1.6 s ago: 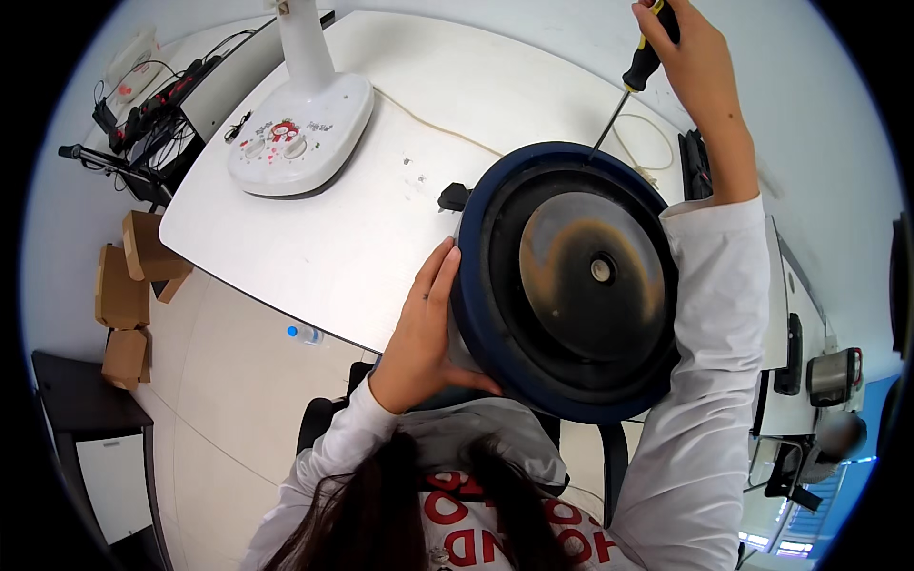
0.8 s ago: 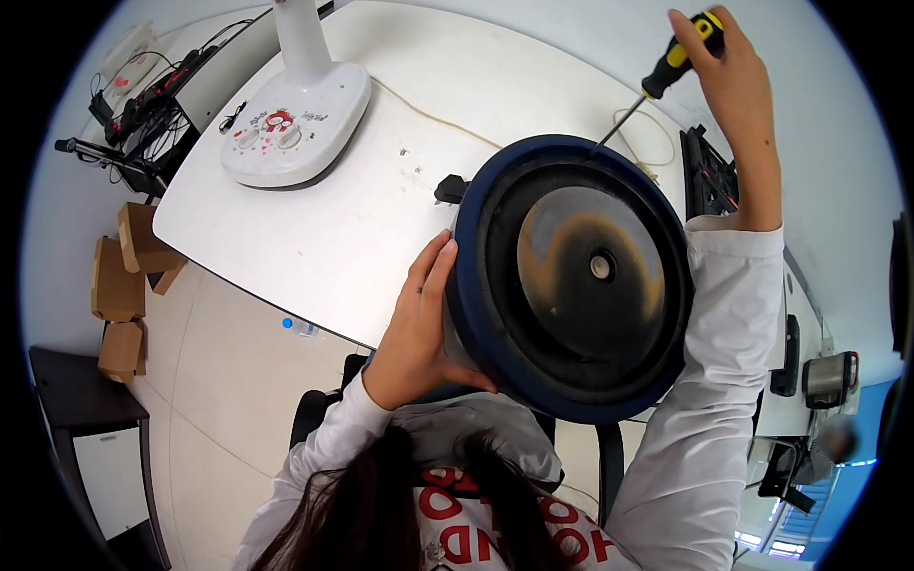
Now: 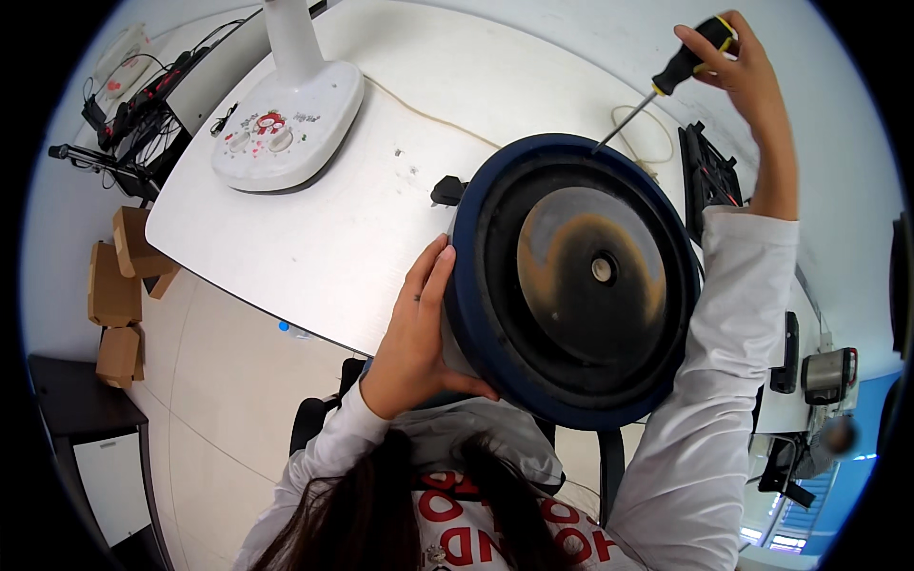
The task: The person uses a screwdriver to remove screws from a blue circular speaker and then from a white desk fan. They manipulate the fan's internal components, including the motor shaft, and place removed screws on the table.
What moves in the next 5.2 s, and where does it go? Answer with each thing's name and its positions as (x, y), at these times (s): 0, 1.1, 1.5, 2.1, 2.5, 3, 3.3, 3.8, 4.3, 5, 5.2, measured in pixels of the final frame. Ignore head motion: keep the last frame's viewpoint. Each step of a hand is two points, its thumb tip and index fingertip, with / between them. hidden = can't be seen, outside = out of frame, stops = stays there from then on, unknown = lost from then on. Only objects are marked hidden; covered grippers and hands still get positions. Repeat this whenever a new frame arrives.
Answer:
black and yellow screwdriver: (670, 79) (661, 78) (659, 85) (671, 88) (662, 74) (657, 78) (656, 70) (661, 74) (657, 77) (652, 70) (661, 83)
right hand: (678, 32)/(698, 23) (676, 15)/outside (681, 36)/(687, 24) (721, 40)/(686, 15) (670, 3)/(681, 16) (680, 33)/(677, 22) (663, 14)/(667, 14) (675, 26)/(686, 25) (675, 32)/(661, 5) (649, 21)/(665, 7) (694, 42)/(685, 1)

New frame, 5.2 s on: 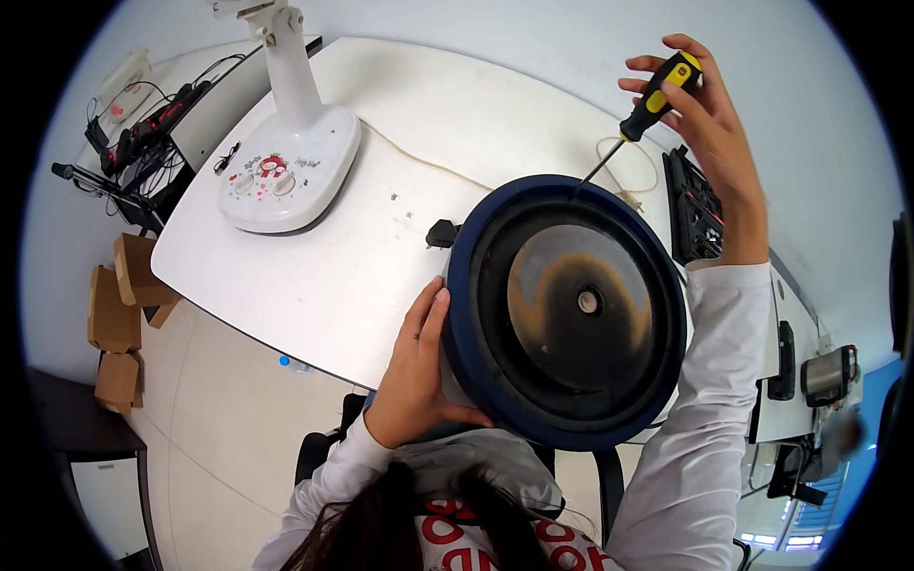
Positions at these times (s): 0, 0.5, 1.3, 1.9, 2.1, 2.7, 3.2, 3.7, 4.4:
black and yellow screwdriver: (638, 121) (647, 124) (637, 120) (630, 119) (631, 119) (749, 156) (703, 242) (702, 254) (719, 257)
right hand: (667, 80)/(660, 37) (659, 85)/(673, 69) (664, 85)/(654, 46) (645, 77)/(649, 48) (644, 77)/(648, 47) (819, 152)/(805, 113) (763, 214)/(757, 164) (761, 229)/(757, 170) (769, 275)/(780, 192)

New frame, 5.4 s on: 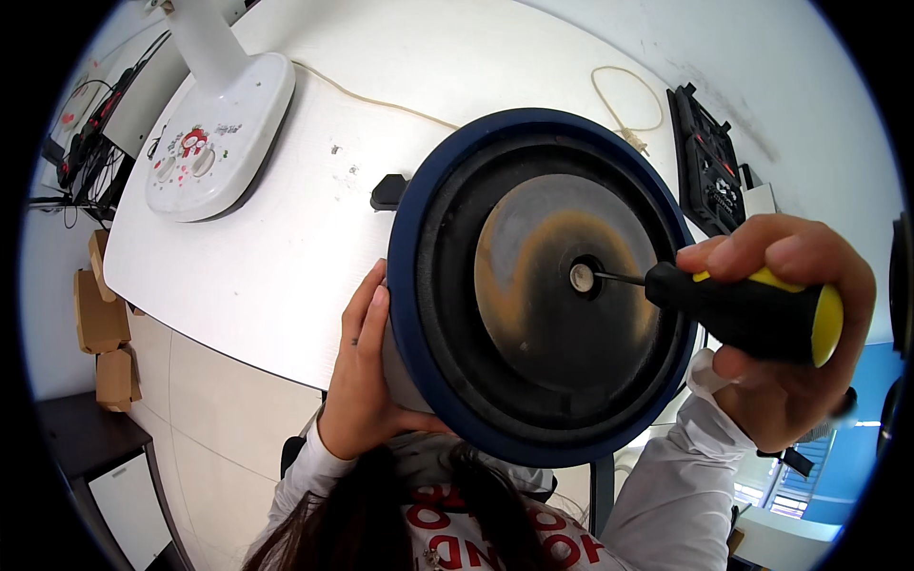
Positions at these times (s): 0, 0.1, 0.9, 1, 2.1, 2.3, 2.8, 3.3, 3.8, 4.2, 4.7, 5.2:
black and yellow screwdriver: (688, 293) (685, 295) (729, 319) (714, 298) (753, 388) (717, 404) (666, 459) (651, 462) (725, 476) (669, 440) (663, 419) (666, 200)
round blue appliance (speaker-like cooker base): (547, 287) (548, 287) (545, 289) (545, 289) (545, 296) (546, 301) (547, 310) (563, 310) (571, 295) (567, 299) (554, 308) (537, 333)
black power cord with plug: (387, 191) (387, 191) (387, 191) (387, 191) (387, 191) (387, 191) (387, 191) (387, 191) (387, 191) (387, 191) (387, 191) (651, 163)
right hand: (692, 386)/(772, 248) (689, 386)/(767, 257) (804, 427)/(859, 282) (805, 372)/(837, 234) (798, 417)/(804, 368) (761, 436)/(773, 398) (665, 523)/(707, 504) (654, 505)/(696, 494) (760, 498)/(770, 474) (707, 403)/(708, 388) (662, 393)/(673, 366) (658, 201)/(664, 186)

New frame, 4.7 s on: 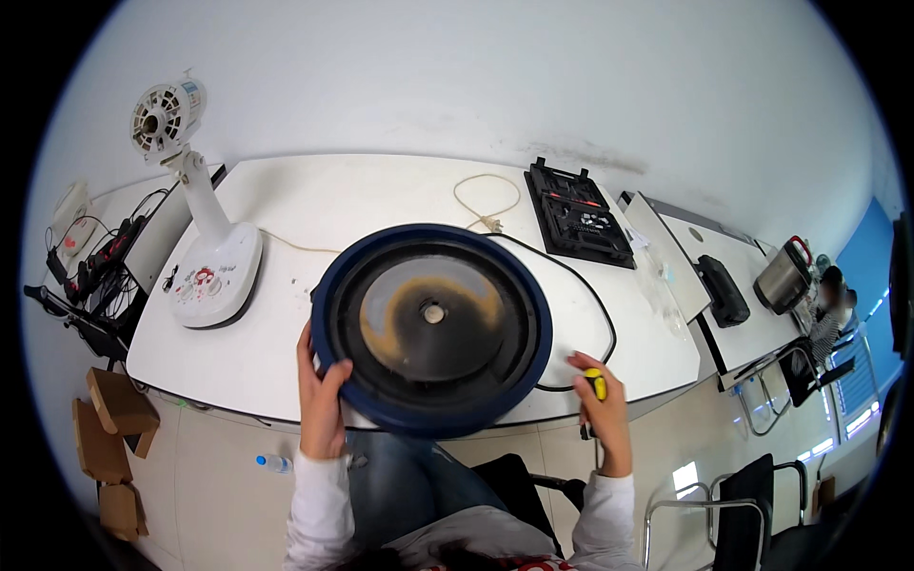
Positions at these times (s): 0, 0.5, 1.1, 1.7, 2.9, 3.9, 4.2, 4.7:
black and yellow screwdriver: (593, 400) (525, 249) (530, 237) (599, 91) (511, 149) (453, 211) (426, 212) (412, 247)
round blue appliance (speaker-like cooker base): (431, 328) (417, 339) (412, 338) (405, 344) (398, 353) (409, 349) stops
black power cord with plug: (557, 263) (481, 228) (449, 235) (385, 205) (353, 349) (370, 398) (372, 400) (437, 409)
left hand: (349, 362)/(318, 320) (346, 405)/(292, 368) (338, 407)/(292, 368) (347, 402)/(294, 367) (327, 361)/(308, 328) (356, 357)/(340, 357) (347, 362)/(316, 334) (338, 360)/(314, 321)
right hand: (575, 378)/(578, 356) (519, 253)/(520, 242) (489, 235)/(486, 227) (571, 86)/(590, 85) (462, 150)/(483, 143) (433, 224)/(445, 213) (402, 233)/(415, 218) (397, 262)/(401, 245)

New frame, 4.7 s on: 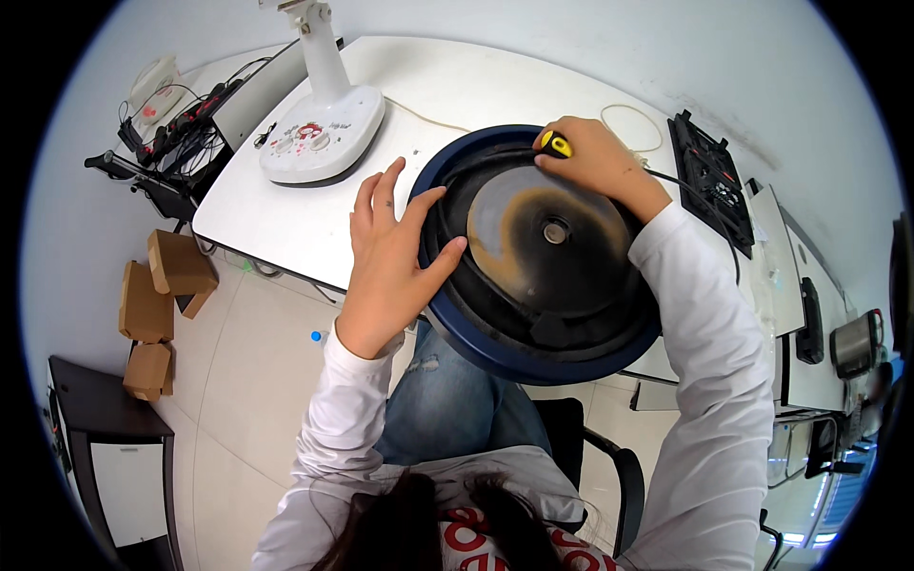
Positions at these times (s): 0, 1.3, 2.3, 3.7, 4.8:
black and yellow screwdriver: (560, 147) (721, 264) (671, 244) (588, 77) (486, 145)
round blue appliance (speaker-like cooker base): (540, 254) (539, 249) (550, 236) (509, 78) (504, 62)
black power cord with plug: (548, 328) (556, 333) (494, 50) stops
left hand: (456, 245)/(439, 195) (444, 260)/(410, 221) (472, 243)/(427, 193) (448, 65)/(445, 60) (298, 141)/(283, 133)
right hand: (542, 157)/(547, 142) (698, 232)/(697, 230) (646, 254)/(672, 243) (572, 85)/(592, 83) (479, 151)/(488, 134)

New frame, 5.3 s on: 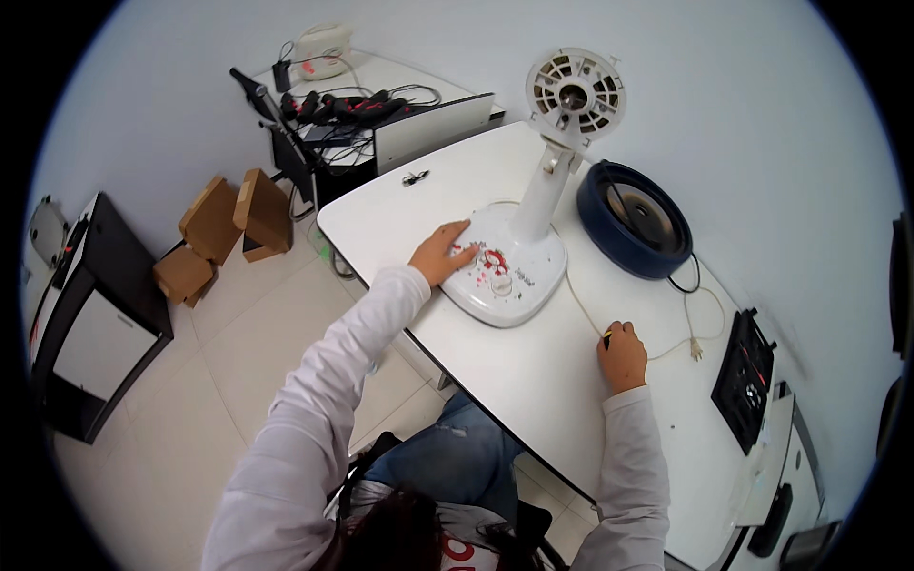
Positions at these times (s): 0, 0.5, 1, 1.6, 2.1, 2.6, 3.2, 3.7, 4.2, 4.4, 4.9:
black and yellow screwdriver: (610, 338) (671, 427) (696, 540) (718, 543) (719, 548) (721, 550) (743, 552) (749, 524) (775, 500) (779, 502) (783, 489)
white desk fan without blades: (531, 217) (621, 338) (650, 354) (647, 355) (648, 356) (652, 358) (648, 358) (645, 356) (644, 352) stops
left hand: (476, 251)/(468, 222) (557, 383)/(564, 351) (568, 410)/(582, 382) (562, 414)/(578, 388) (562, 415)/(578, 389) (563, 414)/(578, 389) (563, 415)/(579, 389) (563, 414)/(579, 389) (562, 416)/(579, 390) (561, 426)/(577, 390) (560, 430)/(575, 391)
right hand: (603, 342)/(613, 336) (663, 423)/(672, 419) (709, 570)/(726, 554) unknown

